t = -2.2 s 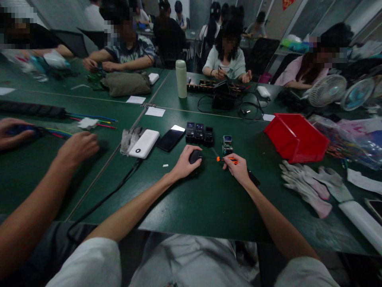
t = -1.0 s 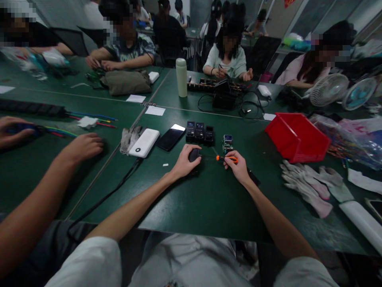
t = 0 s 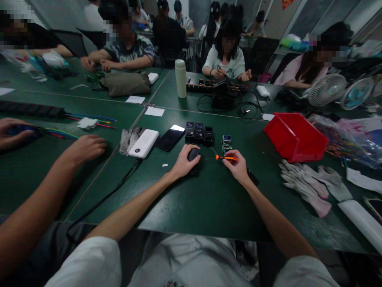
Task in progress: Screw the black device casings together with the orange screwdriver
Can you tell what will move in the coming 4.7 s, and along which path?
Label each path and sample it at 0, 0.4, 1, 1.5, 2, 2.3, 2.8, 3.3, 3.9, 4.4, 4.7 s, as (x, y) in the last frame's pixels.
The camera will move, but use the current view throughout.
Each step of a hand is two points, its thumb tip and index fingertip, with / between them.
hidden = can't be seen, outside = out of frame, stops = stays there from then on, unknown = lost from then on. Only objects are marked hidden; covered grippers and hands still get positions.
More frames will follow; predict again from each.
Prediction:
orange and black screwdriver: (221, 158) (224, 157) (212, 162) (214, 160) (215, 159) (227, 152) (223, 156) (225, 157) stops
black device casing: (193, 159) (191, 159) (199, 165) (205, 167) (204, 172) (201, 155) (197, 148) stops
left hand: (199, 156)/(200, 149) (197, 153)/(198, 147) (208, 164)/(204, 154) (196, 153)/(203, 147) (207, 175)/(212, 159) (207, 161)/(204, 143) (203, 152)/(198, 137) (204, 153)/(197, 137) stops
right hand: (223, 160)/(226, 155) (227, 157)/(228, 156) (204, 176)/(207, 160) (208, 173)/(209, 161) (213, 173)/(209, 161) (226, 159)/(221, 154) (225, 160)/(223, 155) (226, 161)/(222, 155) (228, 159)/(224, 153) stops

